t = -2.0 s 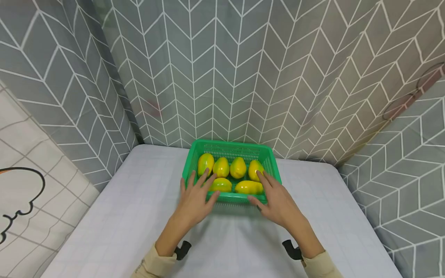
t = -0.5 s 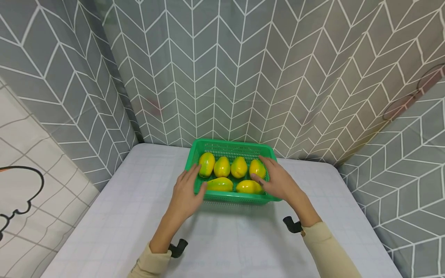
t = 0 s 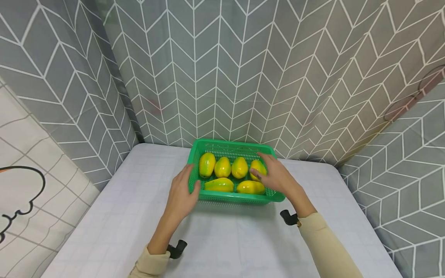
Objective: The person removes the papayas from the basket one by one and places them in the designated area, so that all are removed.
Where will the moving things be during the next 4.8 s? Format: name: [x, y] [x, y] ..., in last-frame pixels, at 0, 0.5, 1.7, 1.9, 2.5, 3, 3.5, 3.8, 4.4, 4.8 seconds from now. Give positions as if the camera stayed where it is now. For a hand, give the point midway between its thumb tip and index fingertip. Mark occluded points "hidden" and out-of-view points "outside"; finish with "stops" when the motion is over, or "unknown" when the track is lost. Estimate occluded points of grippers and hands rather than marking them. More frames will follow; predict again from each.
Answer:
left hand: [193, 174] [189, 173] [184, 175] stops

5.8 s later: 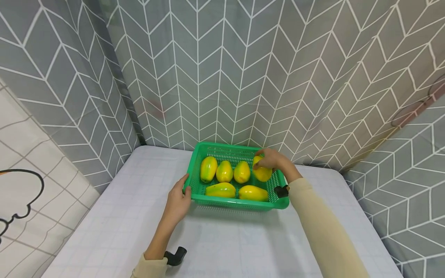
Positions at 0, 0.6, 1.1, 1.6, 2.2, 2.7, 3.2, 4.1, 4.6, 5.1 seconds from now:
yellow papaya: [262, 168] [270, 163] [277, 162] [286, 164] [294, 170] [295, 176] [294, 183] [294, 188] stops
left hand: [186, 181] [186, 182] [186, 182] [186, 182] [185, 182] [185, 182] [185, 182] [182, 182] [176, 184] [176, 184]
right hand: [254, 161] [263, 156] [270, 154] [281, 155] [289, 162] [290, 168] [289, 176] [290, 182] stops

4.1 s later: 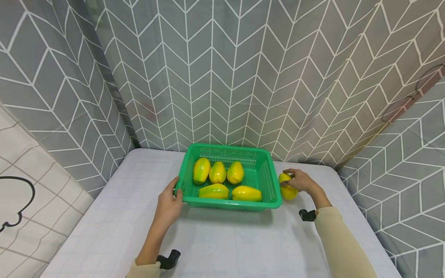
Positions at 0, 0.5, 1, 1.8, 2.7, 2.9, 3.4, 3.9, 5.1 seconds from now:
right hand: [284, 180] [283, 180] [283, 180] [282, 169] [267, 159] [262, 158] [252, 159] [247, 162] [238, 174]

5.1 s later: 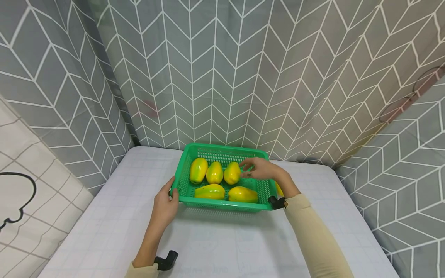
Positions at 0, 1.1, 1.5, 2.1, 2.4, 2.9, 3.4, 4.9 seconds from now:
long yellow papaya: [243, 195] [243, 195] [243, 195] [244, 195] [243, 195] [243, 195] [243, 194] [244, 186]
right hand: [238, 172] [236, 188] [235, 193] [235, 197] [234, 197] [233, 197] [232, 194] [234, 180]

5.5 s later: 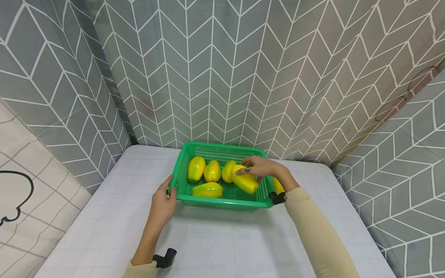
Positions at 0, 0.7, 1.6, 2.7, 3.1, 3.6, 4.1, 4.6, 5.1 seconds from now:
long yellow papaya: [245, 179] [253, 172] [273, 167] [291, 169] [295, 171] [296, 174] [297, 177] [299, 181] [298, 186]
right hand: [237, 170] [247, 162] [270, 159] [290, 160] [295, 163] [297, 165] [300, 170] [303, 173] [303, 178]

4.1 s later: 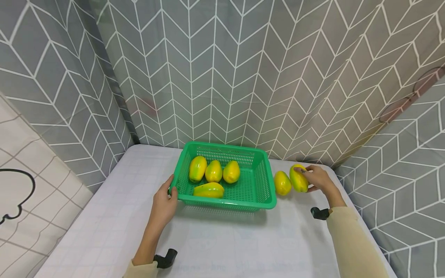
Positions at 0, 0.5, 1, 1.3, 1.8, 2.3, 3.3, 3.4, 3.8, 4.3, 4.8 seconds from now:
long yellow papaya: [299, 178] [301, 182] [300, 187] stops
right hand: [302, 171] [305, 174] [305, 179] [305, 180] [305, 180] [307, 178] [306, 168] [304, 165] [295, 159] [286, 155] [279, 154]

